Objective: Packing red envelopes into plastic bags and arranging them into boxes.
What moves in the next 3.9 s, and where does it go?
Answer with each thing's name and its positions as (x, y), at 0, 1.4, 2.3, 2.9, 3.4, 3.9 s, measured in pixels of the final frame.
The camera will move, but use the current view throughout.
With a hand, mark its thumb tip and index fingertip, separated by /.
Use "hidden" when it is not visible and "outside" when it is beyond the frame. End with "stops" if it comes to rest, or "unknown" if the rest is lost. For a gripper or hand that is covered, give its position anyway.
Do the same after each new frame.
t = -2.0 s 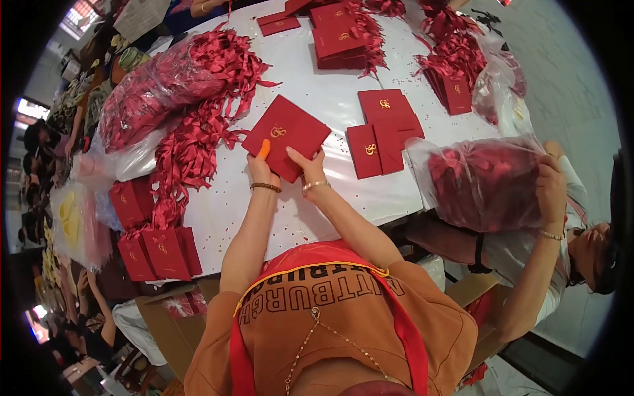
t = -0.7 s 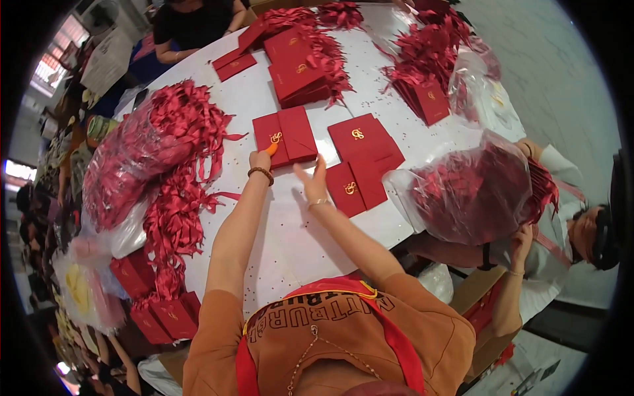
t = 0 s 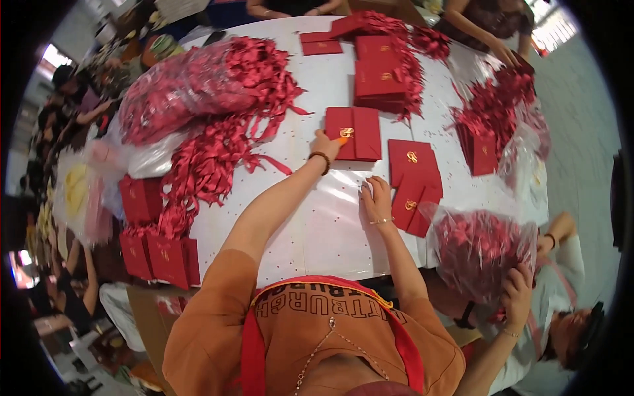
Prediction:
clear plastic bag: hidden hidden hidden hidden (158, 148) (149, 137)
left hand: (345, 138)/(323, 132) (148, 133)/(145, 134) (150, 149)/(149, 147) (155, 158)/(150, 150) (147, 142)/(148, 142) (144, 133)/(150, 130)
right hand: (364, 189)/(369, 179) (318, 195)/(319, 192) (157, 170)/(157, 159) (162, 161)/(167, 147) (160, 138)/(165, 136) (130, 128)/(134, 125)

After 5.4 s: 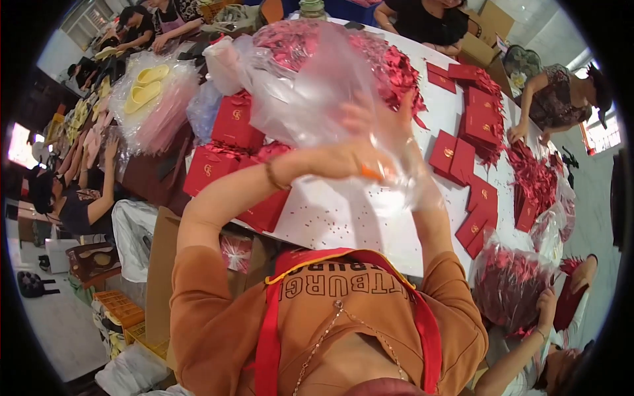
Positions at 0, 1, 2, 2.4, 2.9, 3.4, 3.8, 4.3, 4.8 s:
clear plastic bag: (337, 119) (373, 196) (383, 190) (399, 186) (409, 187) (388, 194) (387, 185) (384, 195) (384, 194)
left hand: (381, 176)/(390, 175) (335, 174)/(331, 162) (324, 137)/(317, 140) (342, 140)/(340, 146) (397, 173)/(392, 169) (364, 158)/(366, 157) (375, 172)/(378, 148) (349, 183)/(350, 173) (351, 162)/(358, 155)
right hand: (385, 95)/(348, 96) (423, 196)/(420, 191) (448, 212)/(444, 215) (452, 211)/(457, 201) (403, 178)/(399, 178) (409, 193)/(410, 187) (400, 191)/(397, 181) (424, 184)/(423, 183) (414, 200)/(420, 195)

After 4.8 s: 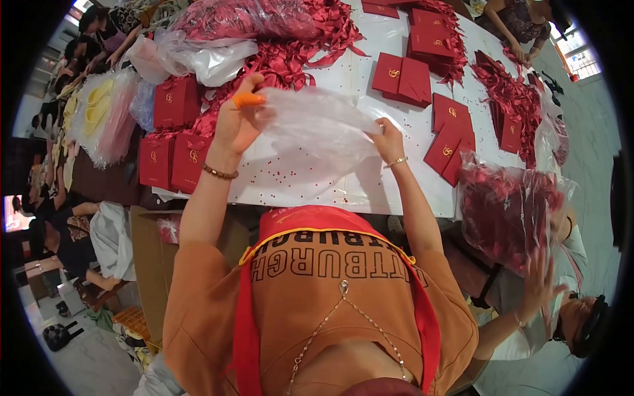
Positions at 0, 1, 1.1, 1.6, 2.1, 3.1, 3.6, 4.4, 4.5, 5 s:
clear plastic bag: (317, 129) (316, 110) (322, 108) (305, 123) (295, 136) (295, 136) (279, 140) (285, 138) (287, 138) (283, 143)
left hand: (252, 100)/(258, 92) (297, 73)/(299, 50) (295, 60)/(301, 38) (320, 96)/(324, 95) (324, 106)/(325, 97) (256, 165)/(274, 162) (257, 134)/(274, 117) (268, 121)/(270, 117) (277, 119)/(283, 116) (298, 127)/(315, 123)
right hand: (366, 131)/(372, 125) (317, 153)/(314, 142) (311, 160)/(308, 151) (314, 171)/(312, 160) (302, 189)/(294, 180) (307, 96)/(318, 95) (308, 157)/(293, 140) (314, 163)/(294, 150) (320, 180)/(296, 160) (321, 169)/(303, 162)

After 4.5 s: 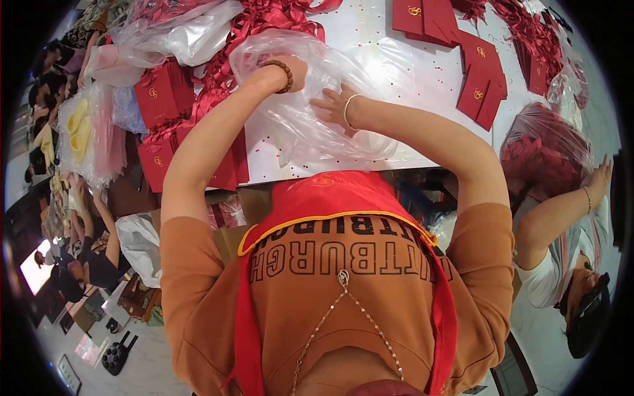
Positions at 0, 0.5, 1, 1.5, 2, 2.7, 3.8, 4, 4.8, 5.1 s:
clear plastic bag: (305, 97) (302, 104) (291, 102) (297, 106) (293, 104) (305, 103) (306, 89) (307, 83) (296, 97) (304, 99)
left hand: (289, 78)/(293, 72) (318, 85)/(336, 76) (290, 73)/(292, 69) (324, 73)/(318, 66) (319, 74)/(316, 63) (314, 100)/(311, 81) (284, 112)/(293, 98) (292, 129)/(314, 123) (275, 112)/(309, 98) (293, 95)/(314, 87)
right hand: (352, 138)/(320, 118) (350, 125)/(328, 119) (323, 124)/(303, 120) (332, 151)/(311, 141) (322, 149)/(308, 131) (350, 129)/(347, 130) (347, 135)/(348, 129) (348, 126)/(343, 118) (298, 61)/(303, 27) (315, 68)/(323, 38)

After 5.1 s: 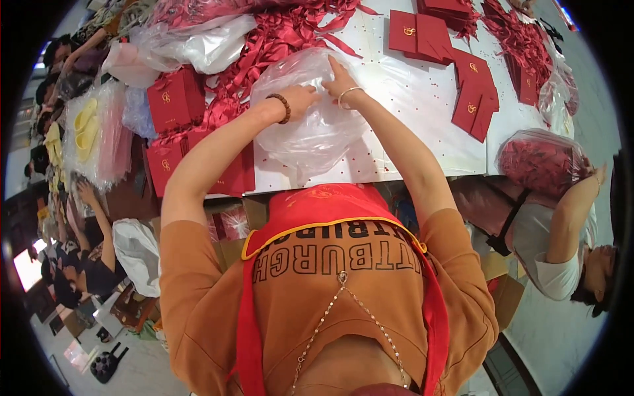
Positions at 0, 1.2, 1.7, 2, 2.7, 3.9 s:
clear plastic bag: (309, 114) (313, 111) (337, 88) stops
stack of red paper bags with ribbon handles: (447, 10) (447, 10) (447, 10) (436, 5) (443, 3) (429, 110)
left hand: (300, 108)/(319, 102) (297, 106)/(311, 96) (392, 26)/(395, 24) (425, 1)/(415, 4) (440, 3)/(438, 4) (402, 103)/(412, 82)
right hand: (321, 84)/(329, 56) (322, 116)/(317, 103) (444, 28)/(441, 25) (453, 7)/(452, 25) (461, 14)/(453, 21) (468, 107)/(461, 89)

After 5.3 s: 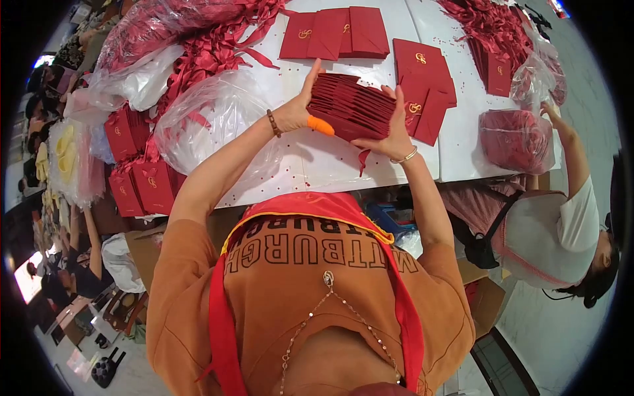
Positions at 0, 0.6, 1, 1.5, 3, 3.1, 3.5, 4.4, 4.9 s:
clear plastic bag: (216, 127) (216, 127) (216, 127) (216, 127) (234, 173) (235, 173) (237, 171) (211, 117) (231, 120)
stack of red paper bags with ribbon handles: (351, 107) (361, 114) (358, 116) (375, 80) (219, 134) stops
left hand: (332, 136)/(321, 62) (338, 123)/(375, 83) (350, 119)/(369, 102) (355, 86)/(353, 60) (208, 135)/(214, 127) (208, 135)/(215, 128) (214, 135)/(220, 128) (221, 132)/(228, 129) (217, 127)/(224, 122)
right hand: (356, 141)/(399, 86) (354, 128)/(382, 98) (354, 130)/(373, 107) (377, 99)/(421, 70) (249, 186)/(234, 149) (250, 186)/(235, 148) (266, 139)/(258, 130) (244, 92)/(245, 54) (270, 139)/(269, 132)

